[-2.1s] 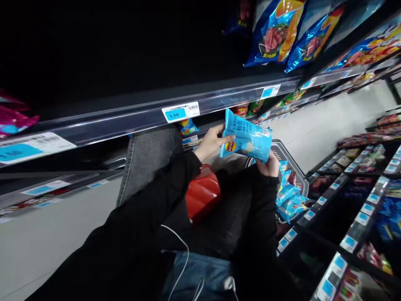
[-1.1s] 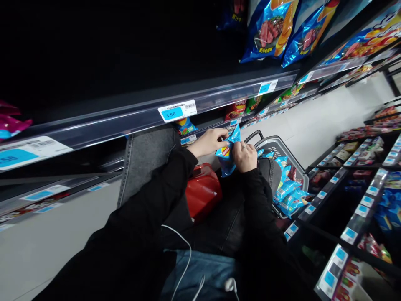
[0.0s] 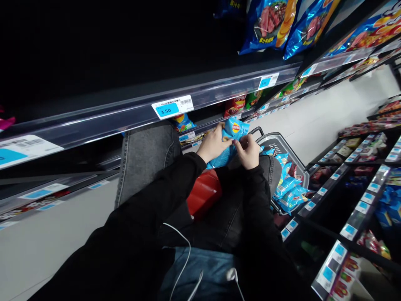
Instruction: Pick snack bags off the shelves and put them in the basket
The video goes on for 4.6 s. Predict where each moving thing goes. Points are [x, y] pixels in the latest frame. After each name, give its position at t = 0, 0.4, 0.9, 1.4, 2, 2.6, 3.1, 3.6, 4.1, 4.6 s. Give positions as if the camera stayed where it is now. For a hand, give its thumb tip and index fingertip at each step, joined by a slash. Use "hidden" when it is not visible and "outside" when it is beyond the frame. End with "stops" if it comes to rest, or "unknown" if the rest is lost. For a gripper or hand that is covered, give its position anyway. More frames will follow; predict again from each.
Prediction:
light blue Lay's chip bag: [228, 142] [227, 145] [227, 146] [227, 147] [225, 150] [221, 152] [219, 147] [222, 144] [216, 205] [225, 199]
left hand: [232, 140]/[227, 127] [232, 141]/[227, 126] [235, 141]/[230, 131] [233, 143]/[231, 132] [232, 137]/[234, 134] [223, 141]/[231, 130] [222, 136]/[224, 136] [212, 124]/[208, 124] [178, 195]/[177, 184] [210, 208]/[221, 188]
right hand: [236, 140]/[240, 144] [239, 141]/[237, 145] [240, 139]/[239, 143] [237, 141]/[237, 143] [235, 140]/[233, 142] [227, 142]/[227, 145] [224, 146]/[225, 146] unknown

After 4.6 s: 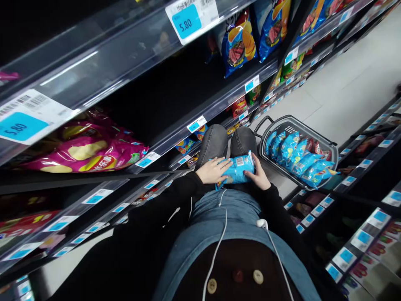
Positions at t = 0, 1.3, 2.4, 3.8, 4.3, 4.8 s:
light blue Lay's chip bag: [236, 171] [236, 145] [237, 147] [239, 147] [242, 149] [243, 150]
left hand: [227, 176]/[232, 164] [244, 137]/[243, 137] [252, 141]/[249, 142] [253, 142]/[251, 140] [256, 135]/[252, 136] [249, 146]/[248, 144]
right hand: [245, 172]/[251, 153] [245, 142]/[251, 134] [249, 150]/[245, 147] [253, 145]/[255, 148] [258, 141]/[259, 143] [257, 139]/[255, 143]

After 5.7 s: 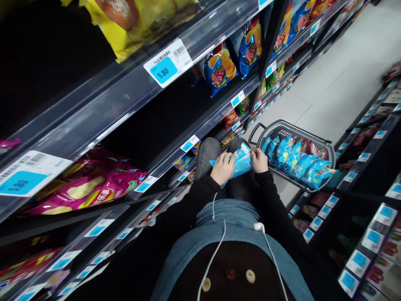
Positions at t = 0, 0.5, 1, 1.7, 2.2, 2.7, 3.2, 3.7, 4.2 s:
left hand: [235, 163]/[234, 160] [232, 162]/[230, 161] [227, 162]/[225, 162] [224, 163]/[223, 163] [223, 161]/[222, 161] [228, 162]/[223, 162] [231, 165]/[225, 165] [230, 169]/[223, 168] [230, 174]/[223, 171]
right hand: [252, 151]/[251, 155] [253, 152]/[253, 155] [253, 152]/[253, 155] [253, 152]/[253, 156] [255, 151]/[255, 155] [253, 155]/[253, 152] [229, 160]/[229, 160] [228, 162]/[228, 161] [226, 163]/[227, 165]

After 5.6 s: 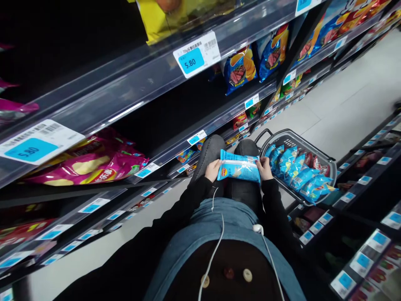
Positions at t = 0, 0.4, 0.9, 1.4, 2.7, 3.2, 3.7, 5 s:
light blue Lay's chip bag: [239, 168] [240, 168] [241, 169] [250, 168] [320, 179] [315, 176] [311, 174] [301, 177]
left hand: [222, 160]/[223, 165] [223, 160]/[223, 165] [226, 158]/[223, 162] [228, 148]/[225, 155] [223, 165]/[221, 153] stops
right hand: [256, 160]/[260, 160] [262, 164]/[261, 168] [264, 170]/[265, 173] [287, 174]/[285, 178] [315, 177]/[329, 184] unknown

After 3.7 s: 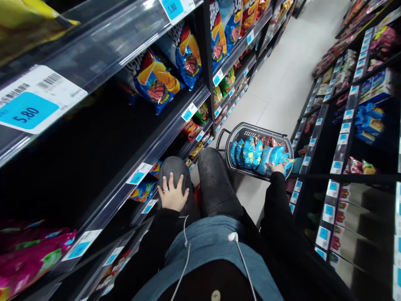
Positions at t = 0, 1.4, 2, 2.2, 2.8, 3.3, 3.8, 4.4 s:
light blue Lay's chip bag: [273, 159] [267, 166] stops
magenta Lay's chip bag: [30, 263] [30, 263] [30, 263] [30, 263] outside [145, 195] [204, 179] [208, 190]
left hand: [187, 188]/[182, 176] [186, 188]/[181, 176] [173, 190]/[171, 179] [101, 192]/[101, 183] outside outside/[107, 298] [155, 245]/[153, 223] [174, 227]/[179, 227]
right hand: [266, 163]/[278, 164] [228, 153]/[239, 148] [202, 175]/[206, 161] [202, 176]/[206, 162] [203, 178]/[207, 164] [206, 185]/[201, 177] [215, 211]/[219, 181] [179, 227]/[174, 220]

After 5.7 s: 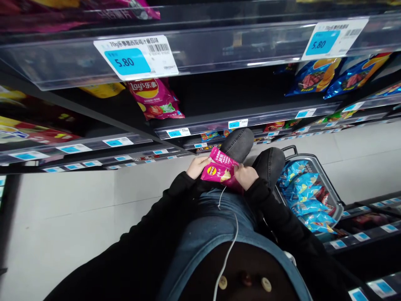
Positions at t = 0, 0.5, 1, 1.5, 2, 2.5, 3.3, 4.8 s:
magenta Lay's chip bag: [222, 170] [223, 172] [224, 172] [222, 173] [222, 175] [222, 176] [224, 183] [231, 179]
left hand: [214, 160]/[214, 163] [212, 162]/[212, 165] [214, 164]/[214, 161] [213, 159]/[209, 162] [234, 175]/[238, 170] [238, 173]/[240, 174] [240, 175]/[237, 174] [241, 173]/[237, 173]
right hand: [237, 170]/[236, 170] [242, 176]/[241, 173] [241, 176]/[239, 173] [240, 175]/[239, 173] [238, 173]/[238, 172] [244, 181]/[244, 183] [246, 178]/[246, 181] [252, 171]/[250, 175]

